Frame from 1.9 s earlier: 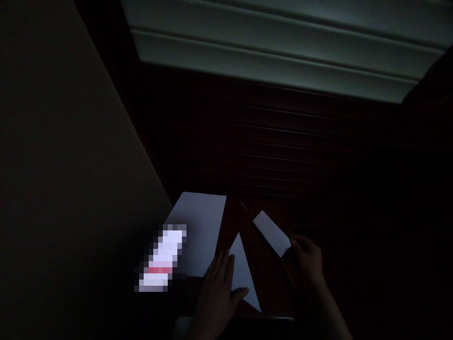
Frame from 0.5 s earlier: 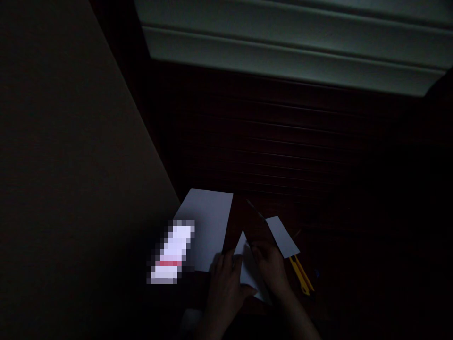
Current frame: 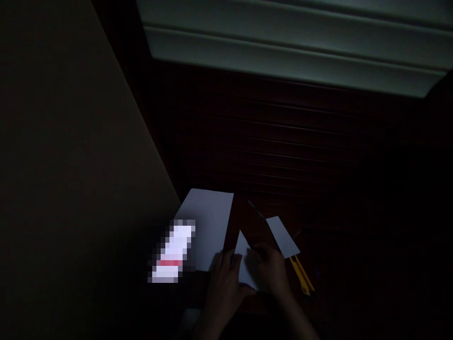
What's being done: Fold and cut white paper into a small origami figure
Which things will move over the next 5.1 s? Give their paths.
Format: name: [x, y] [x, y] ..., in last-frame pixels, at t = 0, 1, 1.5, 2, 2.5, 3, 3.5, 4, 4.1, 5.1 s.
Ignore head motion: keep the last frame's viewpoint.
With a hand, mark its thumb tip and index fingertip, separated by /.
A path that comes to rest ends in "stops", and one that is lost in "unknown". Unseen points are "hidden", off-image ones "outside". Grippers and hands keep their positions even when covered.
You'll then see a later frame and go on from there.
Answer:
folded white paper square: [246, 265] [244, 280] [244, 284] [252, 284] [260, 284] [264, 288] [277, 305] [272, 322] [270, 322] [255, 269]
left hand: [251, 290]/[245, 257] [242, 255]/[237, 246] [238, 246]/[240, 248] unknown
right hand: [256, 251]/[253, 247] [251, 262]/[249, 266] [259, 270]/[256, 273] [279, 269]/[277, 274] [268, 281]/[271, 284] [279, 279]/[289, 291] [290, 289]/[300, 297] [282, 308]/[286, 312] [281, 308]/[284, 309] [276, 263]/[276, 276]

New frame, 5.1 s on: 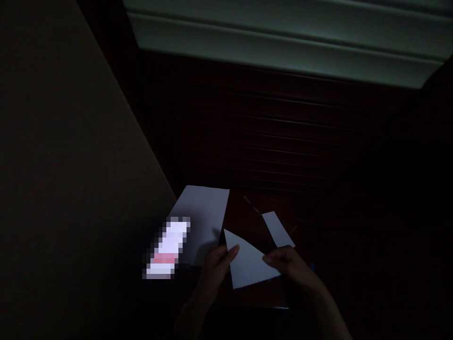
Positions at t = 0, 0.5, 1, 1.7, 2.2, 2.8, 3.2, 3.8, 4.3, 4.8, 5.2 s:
folded white paper square: [247, 263] [233, 256] [239, 250] [238, 247] [239, 251] [244, 264] [249, 276] [248, 288] [246, 291] [249, 244] [252, 238]
left hand: [239, 247]/[243, 251] [225, 242]/[225, 249] unknown
right hand: [268, 257]/[268, 270] [272, 252]/[272, 247] [246, 279]/[253, 262] [243, 275]/[248, 255] [252, 247]/[249, 245] [268, 250]/[270, 224] [279, 280]/[268, 269] [273, 287]/[266, 281] [276, 292]/[268, 284] [267, 259]/[271, 223] [265, 243]/[261, 234]

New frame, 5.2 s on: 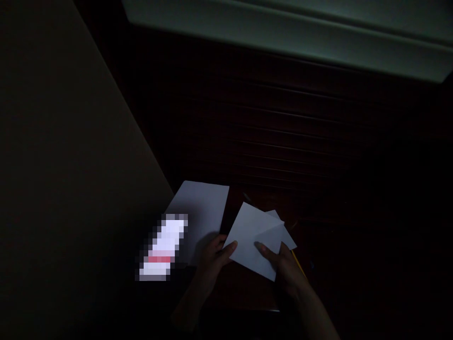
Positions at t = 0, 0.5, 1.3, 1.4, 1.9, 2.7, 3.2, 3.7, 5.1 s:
folded white paper square: [253, 239] [262, 256] [261, 254] [261, 255] [263, 266] [244, 242] [249, 259] [259, 248] [260, 248]
left hand: [235, 241]/[234, 237] [236, 247]/[238, 253] [230, 243]/[234, 248] [231, 245]/[235, 249] [238, 259]/[242, 256] [234, 236]/[237, 235] [243, 255]/[245, 250] [243, 250]/[242, 242] [246, 246]/[246, 237]
right hand: [268, 245]/[263, 235] [277, 252]/[272, 246] [289, 251]/[282, 254] [286, 255]/[281, 256] [287, 260]/[283, 266] [269, 254]/[261, 245] [270, 254]/[263, 233] [254, 247]/[258, 233] [257, 244]/[260, 235]

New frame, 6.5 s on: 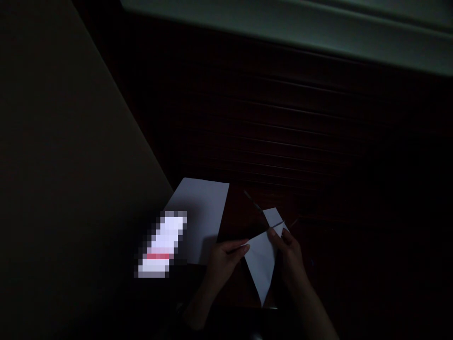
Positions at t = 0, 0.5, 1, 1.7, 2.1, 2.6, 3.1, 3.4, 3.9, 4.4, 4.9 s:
folded white paper square: [262, 261] [260, 266] [257, 281] [254, 283] [254, 283] [255, 283] [255, 283] [255, 284] [256, 289] stops
left hand: [248, 246]/[249, 241] [250, 249]/[251, 244] [253, 254]/[255, 243] [255, 254]/[256, 244] [256, 254]/[258, 245] [256, 254]/[259, 244] [256, 254]/[259, 246] [255, 254]/[257, 244] [257, 257]/[254, 266] stops
right hand: [274, 233]/[270, 229] [276, 234]/[274, 237] [264, 241]/[261, 245] [263, 239]/[263, 243] [264, 239]/[263, 240] [265, 238]/[264, 238] [265, 239]/[264, 239] [265, 238]/[264, 238] [260, 241]/[259, 241] [261, 243]/[263, 243] [262, 242]/[263, 244]

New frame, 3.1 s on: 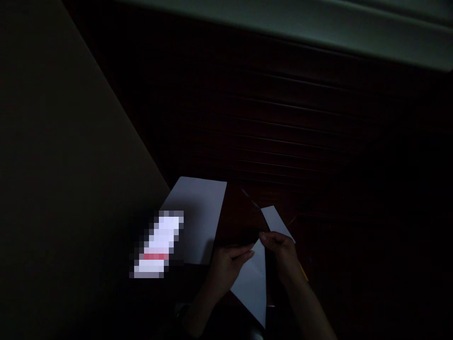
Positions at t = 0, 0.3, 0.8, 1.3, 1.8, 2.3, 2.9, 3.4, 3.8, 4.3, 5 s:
left hand: [253, 253]/[256, 244] [253, 252]/[255, 242] [254, 255]/[252, 264] [255, 257]/[253, 266] [255, 258]/[254, 265] [255, 259]/[254, 265] [253, 257]/[252, 262] [251, 255]/[250, 260] [249, 252]/[249, 257] [247, 249]/[247, 253] [245, 247]/[245, 249]
right hand: [263, 237]/[262, 237] [263, 236]/[262, 236] [257, 239]/[257, 239] [259, 241]/[260, 241] [260, 240]/[260, 242] [260, 240]/[262, 241] [256, 243]/[258, 247] [255, 244]/[255, 247] [253, 247]/[253, 253] [253, 249]/[252, 254] [252, 251]/[252, 257]

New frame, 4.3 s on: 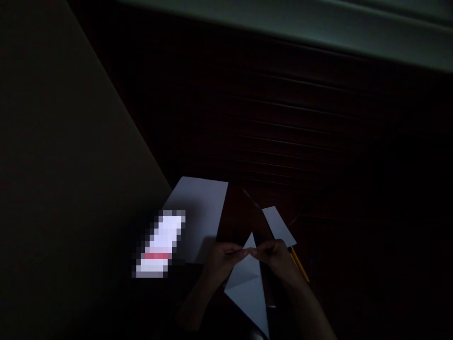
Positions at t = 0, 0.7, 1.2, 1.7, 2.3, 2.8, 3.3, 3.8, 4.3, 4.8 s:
folded white paper square: [248, 284] [248, 278] [245, 271] [256, 262] [254, 259] [243, 275] [237, 266] [239, 258] [239, 249] [241, 231]
left hand: [248, 250]/[248, 254] [245, 248]/[246, 249] [240, 243]/[240, 244] [249, 254]/[247, 264] [246, 252]/[244, 259] [243, 246]/[244, 249] [236, 240]/[236, 243] [241, 244]/[241, 246] [240, 245]/[239, 245] [238, 238]/[240, 234]
right hand: [254, 250]/[253, 255] [252, 252]/[253, 258] [252, 253]/[254, 260] [261, 246]/[262, 253] [260, 248]/[262, 256] [251, 261]/[256, 268] [253, 266]/[258, 273] [257, 264]/[261, 272] [254, 261]/[258, 268] [256, 250]/[258, 257]

